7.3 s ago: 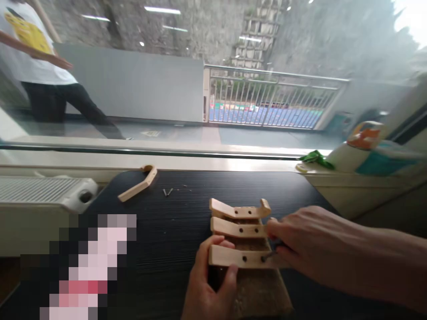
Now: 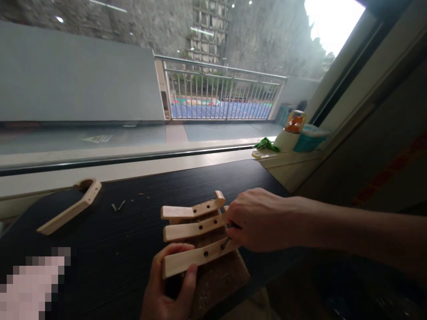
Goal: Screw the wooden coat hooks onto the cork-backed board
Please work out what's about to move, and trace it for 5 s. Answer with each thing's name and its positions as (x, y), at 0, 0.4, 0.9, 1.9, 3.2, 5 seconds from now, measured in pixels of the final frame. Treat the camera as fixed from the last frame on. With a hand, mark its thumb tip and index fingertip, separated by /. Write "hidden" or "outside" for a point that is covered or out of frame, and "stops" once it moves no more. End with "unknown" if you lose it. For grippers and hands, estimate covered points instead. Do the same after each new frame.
black-handled screwdriver: (230, 238) (249, 225) (236, 236) (238, 237) (231, 239) (228, 238)
left hand: (195, 261)/(183, 248) (199, 269)/(180, 241) (202, 272)/(193, 241) (197, 274)/(189, 245) unknown
right hand: (233, 231)/(242, 232) (255, 232)/(245, 224) (242, 246)/(233, 233) (250, 234)/(248, 243) (240, 234)/(239, 238) (239, 238)/(240, 243)

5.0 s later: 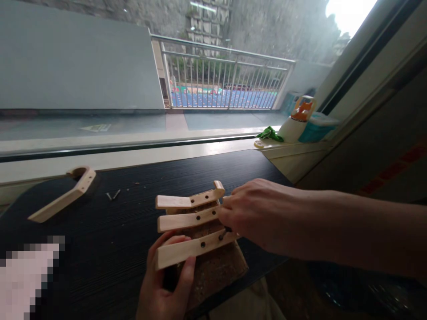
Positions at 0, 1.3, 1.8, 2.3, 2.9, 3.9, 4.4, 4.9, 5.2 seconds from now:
right hand: (238, 231)/(239, 237) (236, 234)/(234, 234) (239, 222)/(246, 231) (236, 233)/(235, 236) (242, 232)/(243, 236) (236, 233)/(239, 240) (231, 220)/(238, 215) unknown

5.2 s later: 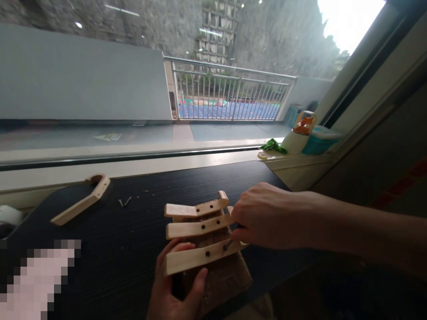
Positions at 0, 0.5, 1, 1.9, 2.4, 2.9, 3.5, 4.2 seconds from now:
black-handled screwdriver: (232, 241) (252, 242) (246, 244) (237, 243) (213, 250) (213, 246) (211, 247) (209, 249)
left hand: (199, 266)/(189, 245) (203, 273)/(189, 235) (202, 278)/(189, 236) (194, 266)/(189, 244) (194, 267)/(193, 248) (194, 269)/(189, 249) (194, 268)/(189, 248) (195, 267)/(192, 247)
right hand: (237, 226)/(252, 227) (252, 249)/(240, 230) (249, 248)/(237, 243) (250, 243)/(241, 248) (221, 254)/(229, 260) (224, 244)/(225, 249) unknown

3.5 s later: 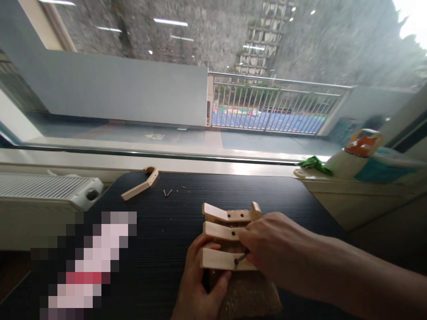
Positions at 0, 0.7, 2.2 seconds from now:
black-handled screwdriver: (244, 254) (242, 255) (290, 230)
wooden coat hook: (143, 186) (143, 186) (149, 177)
left hand: (222, 269)/(220, 249) (222, 269)/(221, 249) (156, 176)/(151, 172)

